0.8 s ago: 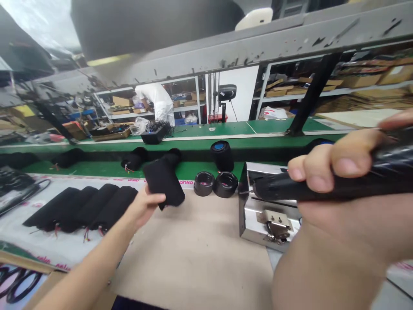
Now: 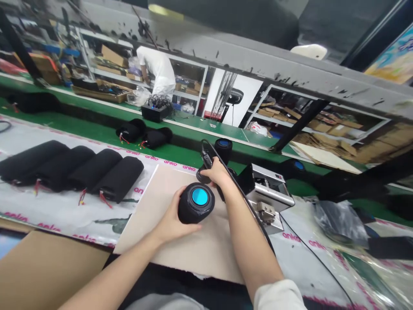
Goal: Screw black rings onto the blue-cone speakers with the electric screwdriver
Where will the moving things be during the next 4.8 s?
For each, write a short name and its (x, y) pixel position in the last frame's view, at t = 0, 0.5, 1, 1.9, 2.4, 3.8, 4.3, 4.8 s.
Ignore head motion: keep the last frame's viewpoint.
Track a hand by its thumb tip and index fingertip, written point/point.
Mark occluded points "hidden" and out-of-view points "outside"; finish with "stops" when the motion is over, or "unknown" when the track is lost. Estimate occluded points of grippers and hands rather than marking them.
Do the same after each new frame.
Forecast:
black electric screwdriver: (212, 167) (225, 181) (226, 190) (227, 206) (225, 204) (359, 206) (333, 204) hidden
black blue-cone speaker: (196, 203) (194, 207) (206, 216) (210, 223) (212, 221) (304, 248) (302, 245) (309, 244)
black plastic ring: (203, 174) (209, 187) (199, 202) (201, 208) (200, 208) (227, 224) (227, 224) (230, 225)
left hand: (201, 225)/(188, 186) (204, 222)/(192, 180) (205, 227)/(198, 184) (211, 242)/(204, 189) (211, 244)/(201, 186) (250, 247)/(239, 208) (250, 245)/(240, 207) (250, 251)/(242, 210)
right hand: (202, 169)/(207, 166) (212, 208)/(210, 174) (215, 224)/(207, 180) (204, 234)/(210, 190) (204, 230)/(209, 190) (365, 190)/(328, 196) (352, 187)/(319, 198) unknown

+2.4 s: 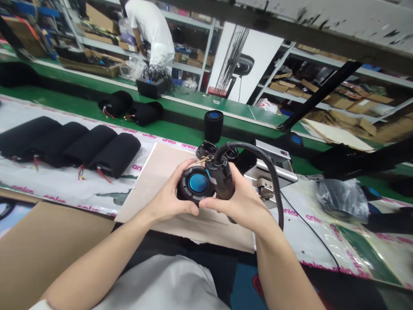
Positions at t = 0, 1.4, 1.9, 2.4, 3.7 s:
black electric screwdriver: (222, 178) (378, 177) (345, 176) hidden (381, 120)
black blue-cone speaker: (196, 186) (235, 203) stops
black plastic ring: (197, 183) (225, 198) stops
left hand: (204, 214)/(198, 161) (246, 219)/(237, 183) (245, 217)/(238, 182) (245, 222)/(240, 185) (245, 226)/(239, 186)
right hand: (198, 202)/(206, 164) (392, 158)/(340, 169) (376, 154)/(329, 170) unknown

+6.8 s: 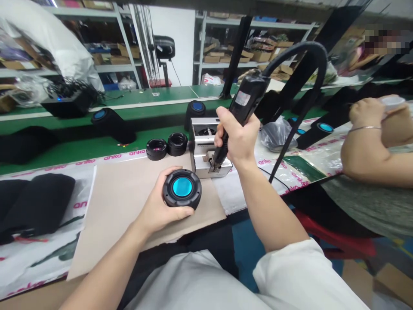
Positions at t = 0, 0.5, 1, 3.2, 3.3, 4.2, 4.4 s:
black electric screwdriver: (236, 119) (219, 108) hidden (221, 71) (219, 73) (162, 147) (159, 145)
black blue-cone speaker: (182, 190) (183, 191) (186, 190) (24, 145) stops
black blue-cone speaker: (112, 126) (112, 126) (112, 126) (96, 129) (98, 132) (120, 198) (123, 199)
black plastic ring: (156, 147) (156, 147) (156, 147) (156, 147) (156, 147) (152, 151) (136, 139)
left hand: (195, 210)/(178, 170) (196, 211)/(179, 170) (198, 210)/(185, 168) (100, 126)/(69, 109) unknown

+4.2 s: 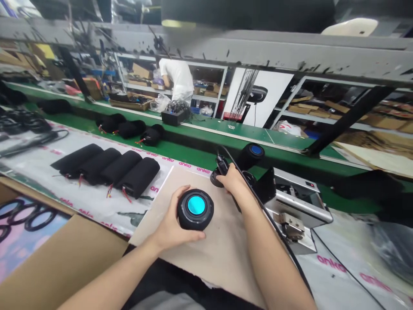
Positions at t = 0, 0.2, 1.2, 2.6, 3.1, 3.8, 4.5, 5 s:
black electric screwdriver: (229, 178) (240, 181) (215, 204) hidden (258, 235) (250, 223) outside (403, 226)
black blue-cone speaker: (196, 209) (195, 212) (194, 217) (215, 226) (222, 233) (220, 231) (232, 235) (252, 244)
black plastic ring: (217, 176) (220, 165) (203, 214) (218, 222) (223, 227) (221, 226) (216, 225) (230, 232)
left hand: (204, 235)/(188, 187) (196, 234)/(191, 187) (207, 246)/(195, 181) (230, 258)/(206, 192) (229, 256)/(208, 199) (232, 269)/(216, 194) (227, 258)/(222, 206) (244, 266)/(234, 210)
right hand: (218, 173)/(224, 171) (219, 174)/(228, 167) (209, 228)/(193, 191) unknown

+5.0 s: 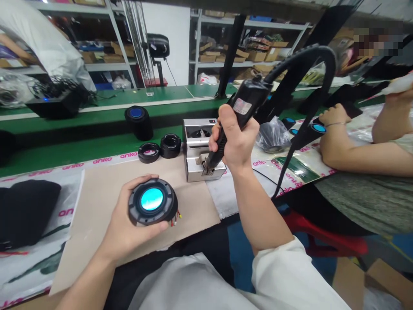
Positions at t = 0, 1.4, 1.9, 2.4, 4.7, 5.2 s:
black electric screwdriver: (235, 122) hidden hidden hidden hidden (224, 128)
black blue-cone speaker: (154, 203) (169, 197) (170, 196) (167, 196) (167, 193) (165, 193)
black plastic ring: (152, 201) (164, 196) (164, 196) (163, 195) stops
left hand: (169, 219)/(148, 180) (177, 214)/(159, 176) (179, 217)/(159, 176) (177, 215)/(159, 177) (179, 214)/(160, 174) (177, 211)/(159, 174)

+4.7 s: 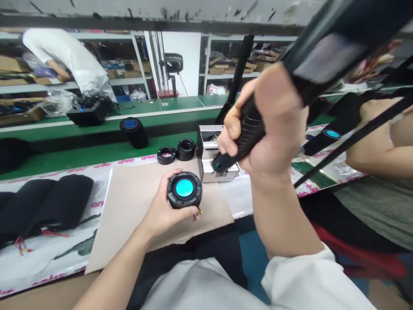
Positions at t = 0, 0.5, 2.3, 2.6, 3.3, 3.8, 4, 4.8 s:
black electric screwdriver: hidden (241, 132) hidden hidden hidden (168, 150) (169, 153) (174, 156)
black blue-cone speaker: (185, 191) (181, 192) (132, 182) (76, 149) (107, 147) stops
black blue-cone speaker: (134, 132) (134, 132) (134, 132) (134, 132) (119, 126) (133, 179) (133, 188) (135, 204)
black plastic ring: (185, 189) (183, 188) (121, 161) hidden hidden hidden hidden hidden
black plastic ring: (166, 154) (166, 154) (166, 154) (166, 154) (166, 154) (164, 158) (165, 158) (159, 146)
left hand: (199, 206)/(181, 172) (197, 204)/(180, 172) (141, 189)/(121, 176) (86, 137)/(75, 140) (124, 134)/(100, 115) (146, 192)/(127, 165) (152, 202)/(130, 172) (153, 219)/(134, 181)

